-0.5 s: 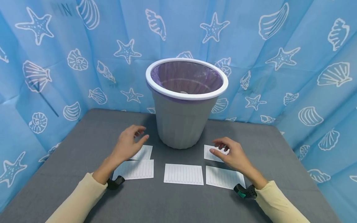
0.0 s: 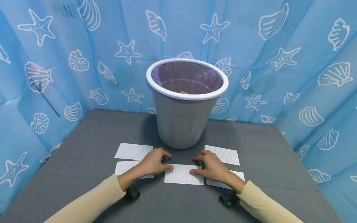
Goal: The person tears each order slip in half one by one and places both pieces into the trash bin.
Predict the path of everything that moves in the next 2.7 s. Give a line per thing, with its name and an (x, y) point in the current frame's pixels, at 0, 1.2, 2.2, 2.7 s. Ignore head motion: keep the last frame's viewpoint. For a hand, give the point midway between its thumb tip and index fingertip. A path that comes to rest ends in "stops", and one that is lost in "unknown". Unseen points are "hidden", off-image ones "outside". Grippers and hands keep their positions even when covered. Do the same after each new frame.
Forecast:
white lined order slip: (184, 175) (187, 153) (157, 122) (174, 57)
left hand: (176, 163) (188, 143) (167, 107) (180, 41)
right hand: (195, 166) (197, 146) (213, 121) (215, 45)

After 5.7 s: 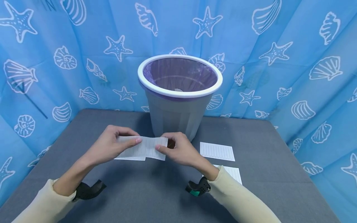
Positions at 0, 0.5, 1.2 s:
white lined order slip: (143, 147) (161, 141) (138, 85)
left hand: (145, 141) (166, 132) (145, 66)
right hand: (159, 147) (172, 132) (212, 84)

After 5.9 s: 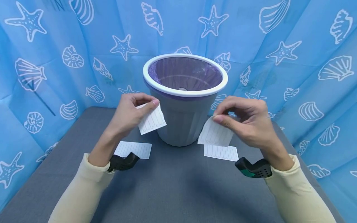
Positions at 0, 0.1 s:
white lined order slip: (152, 119) (147, 111)
left hand: (163, 102) (158, 92)
right hand: (217, 115) (225, 99)

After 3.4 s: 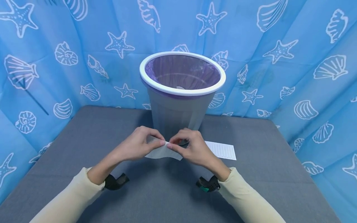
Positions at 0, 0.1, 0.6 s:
white lined order slip: (164, 151) (164, 149) (145, 111)
left hand: (169, 144) (170, 142) (152, 94)
right hand: (171, 146) (173, 146) (209, 117)

